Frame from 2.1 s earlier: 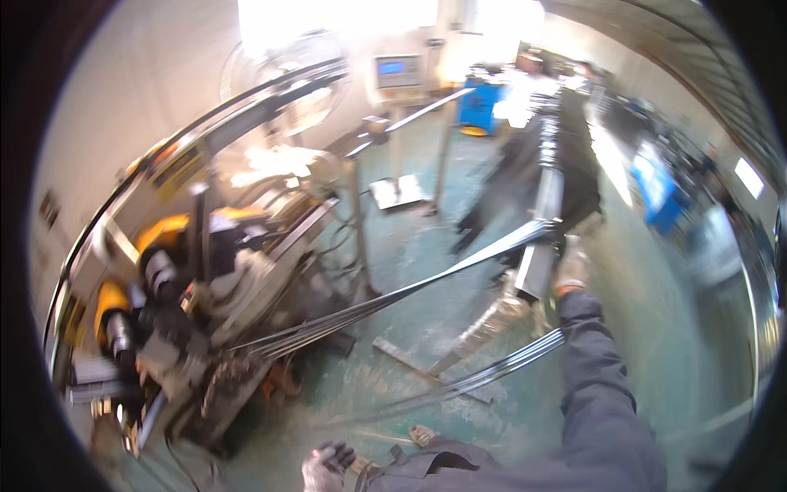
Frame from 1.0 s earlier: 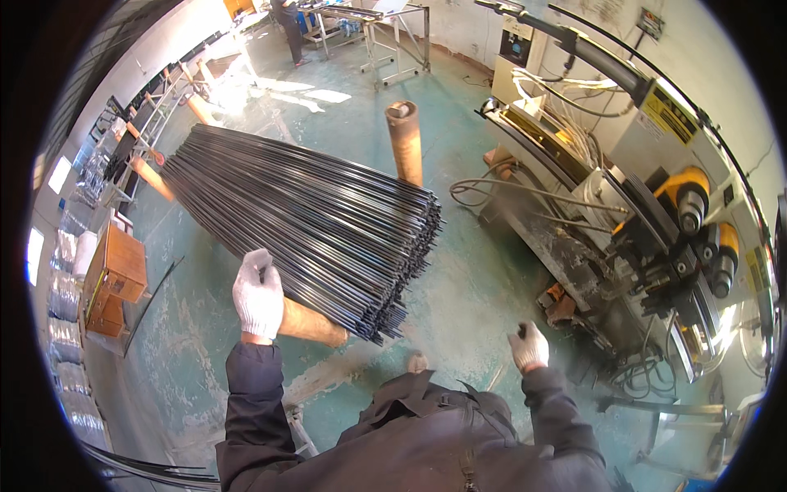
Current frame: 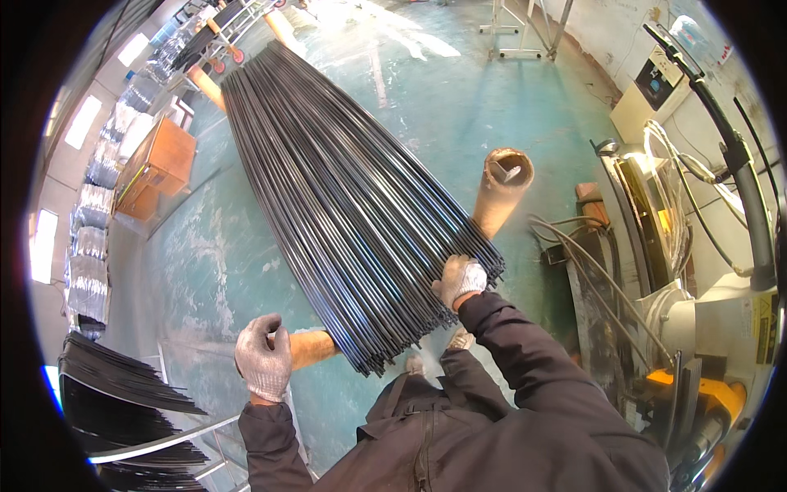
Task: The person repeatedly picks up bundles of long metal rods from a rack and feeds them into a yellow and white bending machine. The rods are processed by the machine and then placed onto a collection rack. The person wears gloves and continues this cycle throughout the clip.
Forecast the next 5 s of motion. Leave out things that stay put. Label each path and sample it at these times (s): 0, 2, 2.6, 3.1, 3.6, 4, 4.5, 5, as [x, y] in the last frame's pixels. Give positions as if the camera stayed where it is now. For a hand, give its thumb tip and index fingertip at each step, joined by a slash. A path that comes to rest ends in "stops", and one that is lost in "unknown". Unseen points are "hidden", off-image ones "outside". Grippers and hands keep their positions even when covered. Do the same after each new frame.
bundle of long dark metal rods: hidden [359, 212] [384, 230] [402, 276] [465, 342] [585, 397] [632, 428] [634, 440]
left hand: [279, 332]/[276, 322] [366, 329]/[367, 321] [393, 277]/[401, 277] [415, 278]/[417, 280] [484, 266]/[491, 247] [675, 345]/[682, 318] [691, 231]/[682, 247] [682, 261]/[681, 272]
right hand: [437, 284]/[456, 267] [420, 291]/[425, 292] [478, 361]/[485, 375] [512, 489]/[520, 491] outside outside outside/[656, 486] [662, 466]/[662, 460]

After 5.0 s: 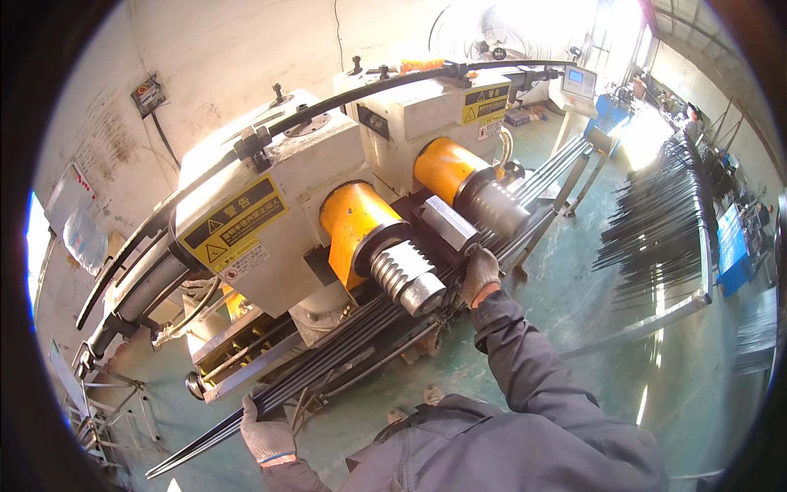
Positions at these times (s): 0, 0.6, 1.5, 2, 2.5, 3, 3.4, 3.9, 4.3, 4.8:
bundle of long dark metal rods: [448, 280] [445, 280] [454, 274] [265, 378] [182, 421] [208, 338] [440, 255] [442, 265] stops
left hand: [240, 399]/[251, 391] [257, 380]/[270, 371] [256, 391]/[267, 375] [179, 444]/[181, 432] [157, 453]/[157, 443] [170, 470]/[175, 456] [292, 438]/[301, 432] [298, 422]/[305, 420] [289, 434]/[298, 427] [238, 429]/[246, 416]
right hand: [465, 242]/[458, 244] [466, 258]/[455, 260] [492, 284]/[487, 273] [483, 351]/[482, 357] [487, 377]/[490, 388] [452, 379]/[457, 378] [475, 345]/[471, 343] [512, 321]/[485, 337] [531, 321]/[505, 336] [530, 298]/[516, 318]

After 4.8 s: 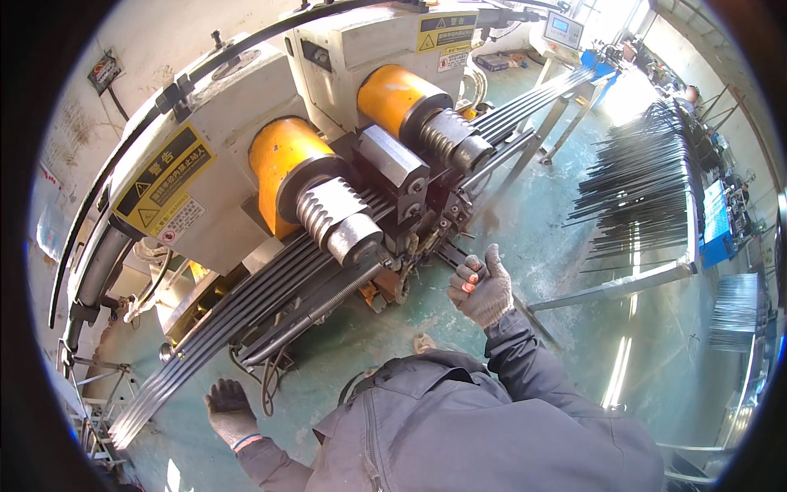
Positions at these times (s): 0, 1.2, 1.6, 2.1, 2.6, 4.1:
bundle of long dark metal rods: [387, 207] [406, 204] [421, 201] [446, 195] [486, 177] [475, 146]
left hand: [205, 398]/[212, 384] outside outside outside outside [157, 53]/[159, 41]
right hand: [495, 245]/[478, 268] [406, 172]/[404, 160] [410, 166]/[408, 162] [411, 164]/[406, 163] [409, 163]/[405, 163] [401, 183]/[399, 181]

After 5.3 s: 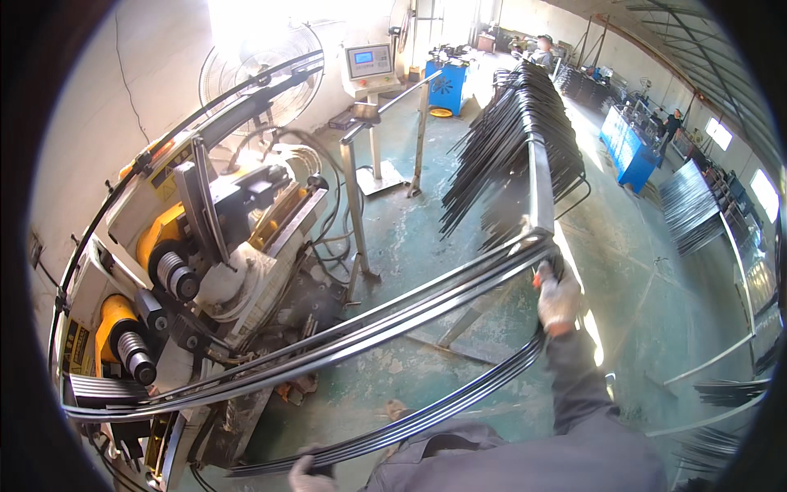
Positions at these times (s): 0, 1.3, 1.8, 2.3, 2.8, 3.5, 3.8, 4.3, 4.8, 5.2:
bundle of long dark metal rods: hidden hidden hidden hidden hidden hidden outside outside [229, 480] [193, 415]
right hand: [542, 265]/[543, 266] [373, 418]/[368, 410] outside outside outside outside outside [367, 433]/[366, 432] [308, 341]/[297, 334] [251, 315]/[251, 315]

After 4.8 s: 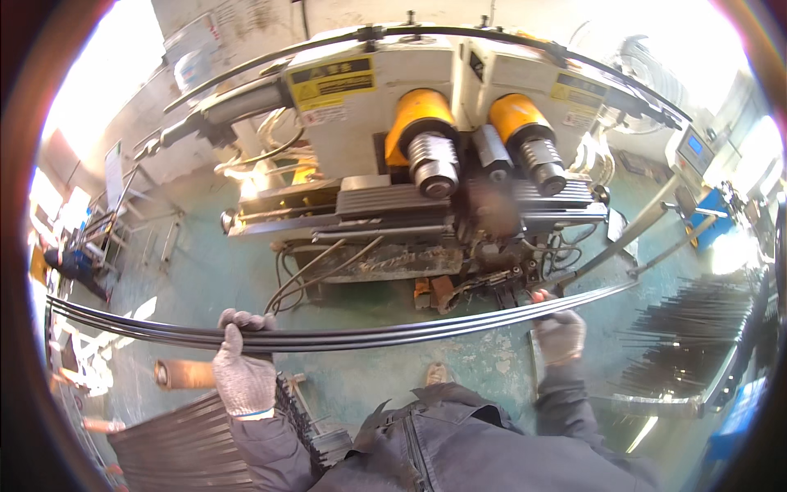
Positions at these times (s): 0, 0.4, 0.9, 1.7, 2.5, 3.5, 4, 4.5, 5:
bundle of long dark metal rods: [387, 337] [438, 265] [475, 201] [475, 209] [503, 196] [456, 215] [527, 267] [499, 252] [485, 209]
left hand: [226, 330]/[230, 314] [193, 252]/[205, 244] [252, 213]/[264, 214] [274, 207]/[288, 206] [284, 209]/[304, 207] [157, 233]/[169, 233] [196, 269]/[211, 266] [298, 266]/[297, 258] [278, 230]/[288, 222]
right hand: [552, 310]/[547, 297] [550, 253]/[546, 251] [511, 195]/[503, 192] [502, 201]/[495, 206] [492, 264]/[490, 268] [458, 362]/[457, 371] [465, 322]/[474, 323] [485, 296]/[487, 301] [504, 253]/[505, 252]

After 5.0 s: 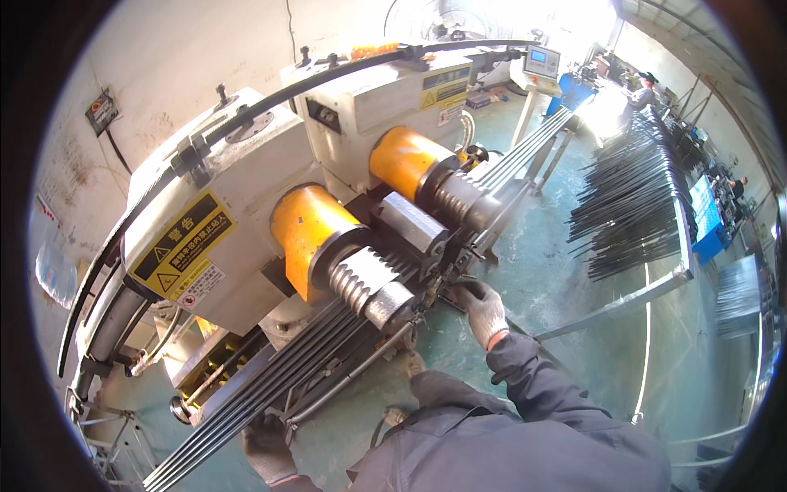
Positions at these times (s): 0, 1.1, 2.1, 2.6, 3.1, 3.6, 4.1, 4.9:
bundle of long dark metal rods: [412, 261] [404, 267] [428, 261] [425, 260] [423, 259] [429, 267] [428, 264] [422, 273]
left hand: [250, 423]/[250, 408] [100, 370]/[107, 352] [243, 102]/[229, 79] [237, 106]/[224, 83] [246, 94]/[232, 79] [189, 84]/[175, 66] [176, 121]/[166, 96] [151, 134]/[140, 120]
right hand: [460, 292]/[457, 288] [417, 224]/[407, 222] [417, 222]/[409, 220] [416, 223]/[409, 219] [412, 228]/[405, 223] [414, 235]/[409, 230] [413, 241]/[408, 235] [405, 246]/[402, 237]

